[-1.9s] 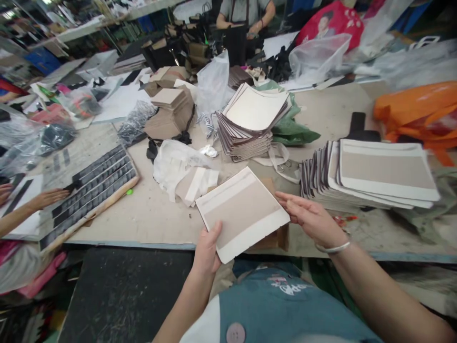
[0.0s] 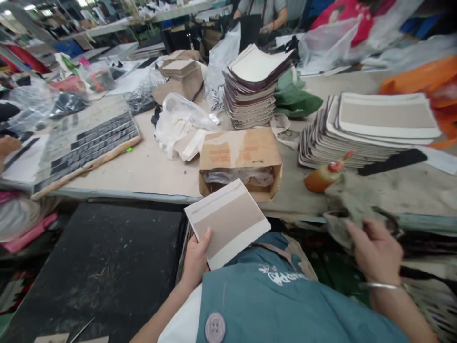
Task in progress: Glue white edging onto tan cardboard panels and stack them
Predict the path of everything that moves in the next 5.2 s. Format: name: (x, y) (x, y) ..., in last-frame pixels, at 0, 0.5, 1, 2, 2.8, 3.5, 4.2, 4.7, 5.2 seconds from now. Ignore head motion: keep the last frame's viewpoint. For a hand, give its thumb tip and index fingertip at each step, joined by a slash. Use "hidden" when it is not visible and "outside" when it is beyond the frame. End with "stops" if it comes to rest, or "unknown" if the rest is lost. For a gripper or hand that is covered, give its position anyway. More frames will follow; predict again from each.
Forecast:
white-edged tan panel: (227, 222) (229, 225) (230, 229) (234, 227) (235, 229) (233, 226) (235, 229) (237, 228) (241, 232)
grey-green rag: (357, 205) (280, 223) (279, 225) (279, 224) (278, 233) (279, 226) (278, 224) (298, 235) (417, 180)
left hand: (213, 230)/(212, 223) (217, 232)/(216, 226) (220, 237)/(218, 229) (221, 234)/(220, 227) (221, 234)/(220, 226) (218, 233)/(216, 225) (220, 234)/(218, 225) stops
right hand: (337, 229)/(344, 230) (279, 241)/(280, 253) (275, 237)/(274, 241) (267, 236)/(265, 226) (280, 228)/(277, 238) (277, 234)/(271, 233) (270, 233)/(271, 231) (314, 223)/(318, 220) (445, 171)/outside

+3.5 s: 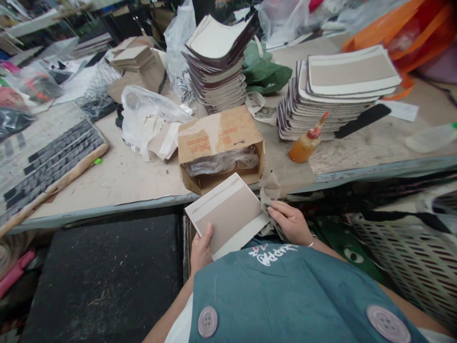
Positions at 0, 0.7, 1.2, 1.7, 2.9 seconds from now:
white-edged tan panel: (227, 214) (229, 216) (232, 215) (236, 218) (375, 54)
grey-green rag: (271, 202) (270, 201) (290, 206) (386, 128) (395, 133)
right hand: (271, 211)/(265, 212) (265, 211)/(265, 209) (303, 191)/(306, 188) (408, 114)/(422, 115) (432, 37)/(421, 37)

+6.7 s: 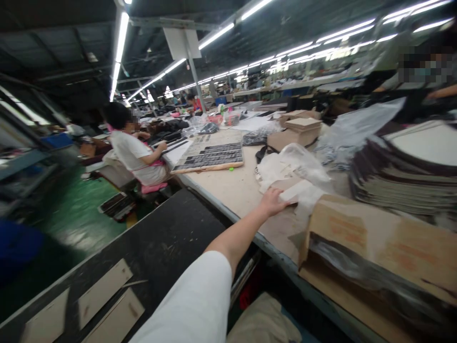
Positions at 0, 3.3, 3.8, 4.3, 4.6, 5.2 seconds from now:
white backing sheet: (428, 141) (440, 136) (452, 123) (418, 237) (411, 228) (378, 234)
tan cardboard panel: hidden hidden hidden (256, 245) (282, 233) (301, 241)

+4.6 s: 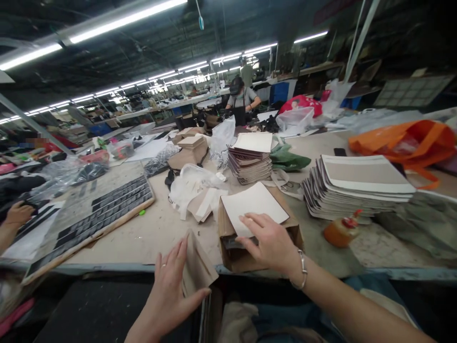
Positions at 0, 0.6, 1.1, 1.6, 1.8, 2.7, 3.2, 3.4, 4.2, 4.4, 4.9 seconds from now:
white backing sheet: (253, 208) (250, 214) (262, 215) (266, 215) (269, 233) stops
tan cardboard panel: (198, 268) (211, 265) (221, 256) (232, 247) (263, 229) (266, 205) (271, 199) (274, 197) (264, 210) stops
left hand: (200, 283)/(186, 244) (213, 275)/(200, 235) unknown
right hand: (242, 236)/(241, 215) (283, 209)/(274, 201) (243, 191)/(234, 192) (286, 210)/(279, 202) (288, 222)/(280, 220) (290, 215)/(283, 221) (305, 202)/(302, 207) (310, 198)/(307, 203) (290, 205)/(292, 212) stops

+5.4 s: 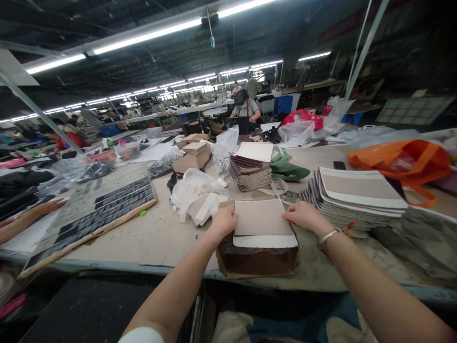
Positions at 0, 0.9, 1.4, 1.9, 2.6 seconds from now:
tan cardboard panel: (261, 217) (260, 218) (262, 217) (261, 216) (262, 228)

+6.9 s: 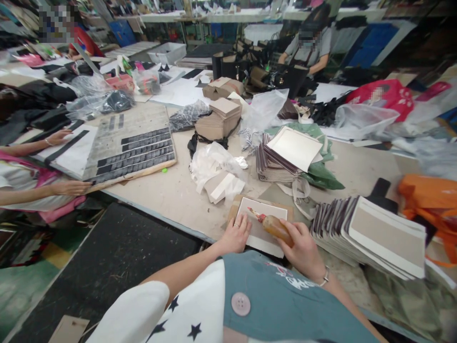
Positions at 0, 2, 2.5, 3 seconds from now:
amber glue bottle: (276, 227) hidden hidden (337, 272)
left hand: (245, 239)/(250, 223) (219, 194)/(215, 190) stops

